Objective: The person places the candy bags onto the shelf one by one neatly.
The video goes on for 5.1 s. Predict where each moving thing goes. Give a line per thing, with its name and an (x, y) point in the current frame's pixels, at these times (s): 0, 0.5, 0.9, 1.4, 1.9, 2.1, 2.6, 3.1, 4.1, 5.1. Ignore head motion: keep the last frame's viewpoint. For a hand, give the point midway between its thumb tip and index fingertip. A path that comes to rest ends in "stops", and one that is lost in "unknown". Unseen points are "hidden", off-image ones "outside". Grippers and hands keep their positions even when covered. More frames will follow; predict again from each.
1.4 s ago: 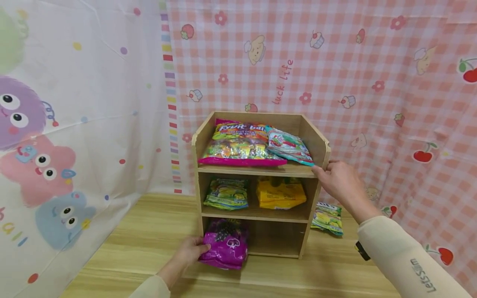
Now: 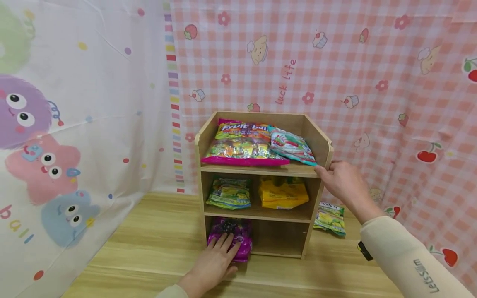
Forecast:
left hand: (236, 249) (234, 242) (231, 241) (228, 244) (249, 244) (250, 246) (226, 242) (227, 243) (237, 249) (235, 244)

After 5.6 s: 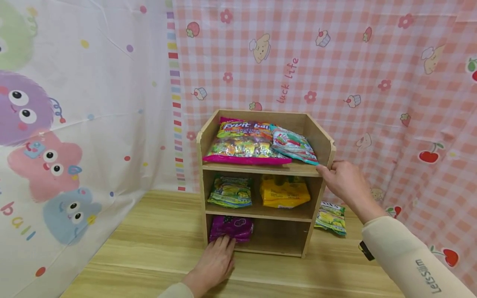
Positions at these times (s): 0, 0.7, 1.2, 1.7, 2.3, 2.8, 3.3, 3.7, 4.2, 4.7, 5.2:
left hand: (234, 245) (220, 246) (209, 241) (203, 227) (200, 208) (201, 189) (205, 173) stops

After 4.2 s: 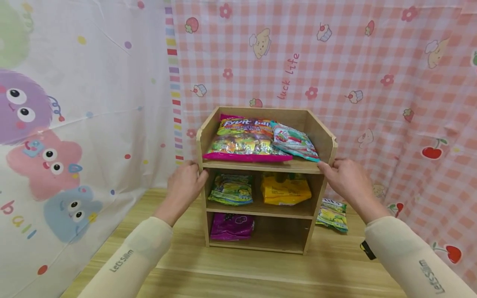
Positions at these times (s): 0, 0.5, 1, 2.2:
right hand: (318, 168) (318, 163) (322, 168) (332, 223)

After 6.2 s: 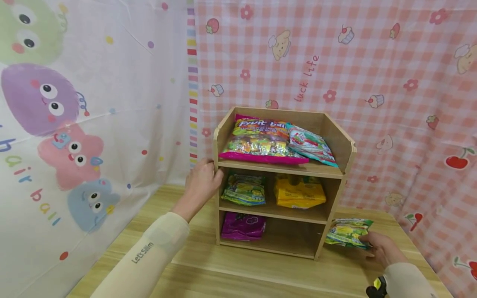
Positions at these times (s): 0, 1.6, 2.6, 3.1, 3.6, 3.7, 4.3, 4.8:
green Fox's candy bag: hidden hidden (342, 234) (297, 246) (293, 262) (294, 260) (288, 244) (286, 242)

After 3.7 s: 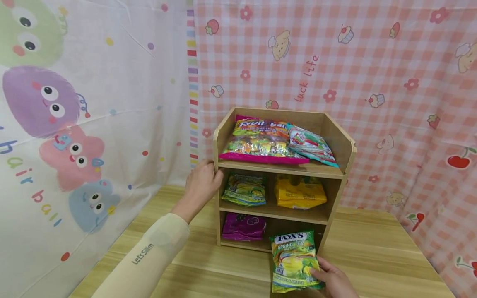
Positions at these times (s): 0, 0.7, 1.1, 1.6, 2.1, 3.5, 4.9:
green Fox's candy bag: (294, 261) (288, 245) (287, 242) (287, 238) (289, 236) stops
right hand: (304, 255) (299, 240) (295, 243) (284, 247) (286, 246) (284, 254) (282, 253)

